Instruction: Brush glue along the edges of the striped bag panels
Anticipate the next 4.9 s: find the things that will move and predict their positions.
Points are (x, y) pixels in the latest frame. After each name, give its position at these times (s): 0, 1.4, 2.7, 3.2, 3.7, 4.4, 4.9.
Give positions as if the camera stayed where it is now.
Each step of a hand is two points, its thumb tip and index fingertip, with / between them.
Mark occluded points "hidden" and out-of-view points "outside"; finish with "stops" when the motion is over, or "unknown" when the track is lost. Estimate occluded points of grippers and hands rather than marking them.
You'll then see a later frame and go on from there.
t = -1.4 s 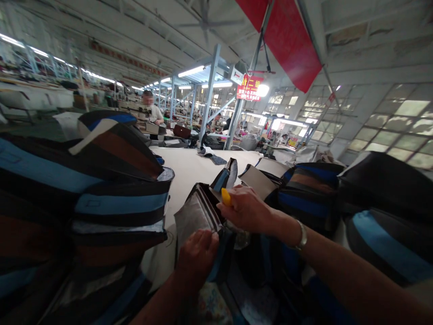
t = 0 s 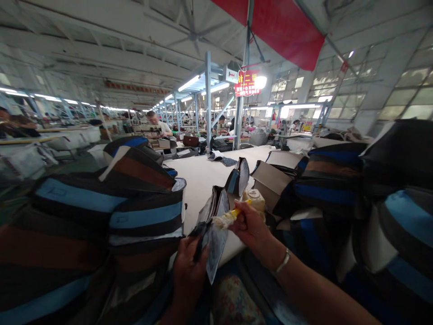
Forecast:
yellow-handled glue brush: (230, 216) (275, 181) hidden hidden (311, 201) (262, 210) (270, 211)
black bag panel with blue stripe: (210, 230) (220, 224) (217, 174) stops
black bag panel with brown stripe: (135, 171) (135, 171) (135, 171) (139, 167) (198, 166) (214, 215) (219, 220)
left hand: (206, 246)/(204, 236) (201, 205)/(198, 203) (225, 177)/(220, 169) (160, 157)/(150, 157) (158, 148)/(150, 162) (206, 218)/(204, 223) (220, 227)/(217, 217)
right hand: (235, 201)/(240, 212) (276, 174)/(273, 181) unknown

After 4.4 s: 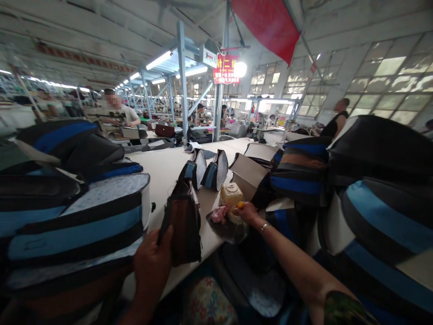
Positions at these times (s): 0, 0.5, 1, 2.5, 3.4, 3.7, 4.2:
yellow-handled glue brush: (239, 207) (247, 208) (246, 188) (224, 196) (246, 196) (213, 222) (218, 205)
black bag panel with brown stripe: (181, 224) (187, 229) (188, 229) (193, 232) (196, 233) (178, 234) (172, 254)
left hand: (171, 228)/(171, 234) (190, 236)/(187, 224) (200, 233)/(197, 220) (206, 243)/(216, 227) (181, 227)/(186, 214) (172, 232)/(172, 219) (170, 238)/(173, 230)
right hand: (235, 208)/(237, 210) (244, 210)/(243, 211) (240, 188)/(239, 190) (219, 199)/(228, 206) (245, 187)/(249, 198) (220, 208)/(220, 217) (223, 194)/(224, 203)

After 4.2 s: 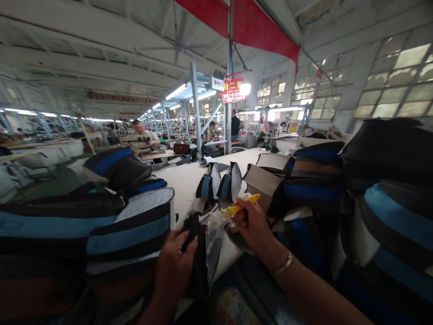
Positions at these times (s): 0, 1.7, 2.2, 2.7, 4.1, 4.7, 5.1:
yellow-handled glue brush: (234, 209) (246, 220) (250, 216) (234, 214) (226, 219) (242, 228) (235, 220)
black bag panel with brown stripe: (200, 248) hidden (218, 244) (212, 244) (214, 246) (212, 245) (204, 242)
right hand: (237, 200)/(239, 208) (256, 212)/(258, 221) (254, 205)/(259, 219) (229, 211)/(234, 216) (221, 223)/(232, 227) (240, 209)/(245, 220) unknown

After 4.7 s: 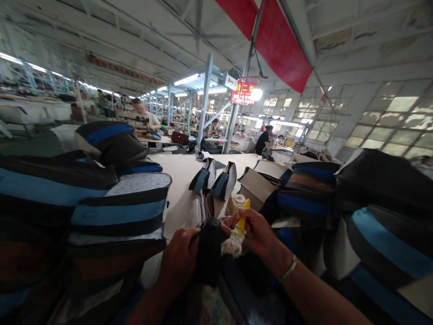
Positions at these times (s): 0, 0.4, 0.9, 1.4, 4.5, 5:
yellow-handled glue brush: (241, 224) (237, 215) (231, 203) (211, 204) hidden hidden
black bag panel with brown stripe: (206, 237) (198, 232) (199, 235) (197, 244) (186, 174) (186, 174)
left hand: (195, 239)/(199, 232) (206, 261)/(193, 241) (187, 238)/(190, 223) (185, 237)/(190, 223) unknown

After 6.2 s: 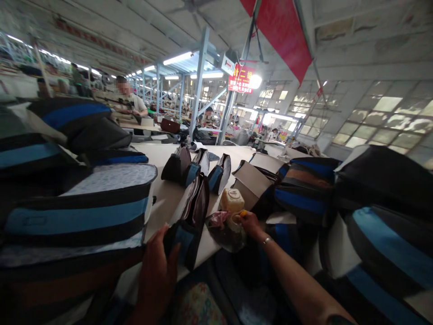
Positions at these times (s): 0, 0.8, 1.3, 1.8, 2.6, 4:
yellow-handled glue brush: (242, 215) (256, 212) (231, 220) (248, 208) (219, 203) (242, 231)
black bag panel with blue stripe: (187, 227) (196, 235) (205, 243) (208, 249) (206, 244) (191, 242)
left hand: (178, 245)/(169, 226) (198, 237)/(200, 236) (210, 239)/(212, 240) (210, 243)/(211, 237) (220, 256)/(227, 247) (196, 251)/(188, 241)
right hand: (238, 214)/(238, 217) (255, 206)/(254, 212) (227, 226)/(230, 227) (237, 213)/(242, 221) (216, 215)/(224, 219) (249, 218)/(249, 232)

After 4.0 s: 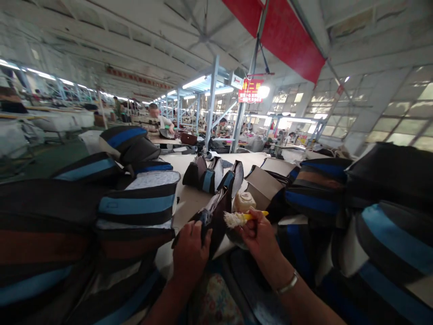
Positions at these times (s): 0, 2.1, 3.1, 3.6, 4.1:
yellow-handled glue brush: (245, 217) hidden (235, 205) (231, 205) (232, 196)
left hand: (210, 232)/(204, 225) (198, 201)/(203, 200) (216, 227)/(220, 227) (215, 224)/(217, 230) (214, 229)/(218, 222)

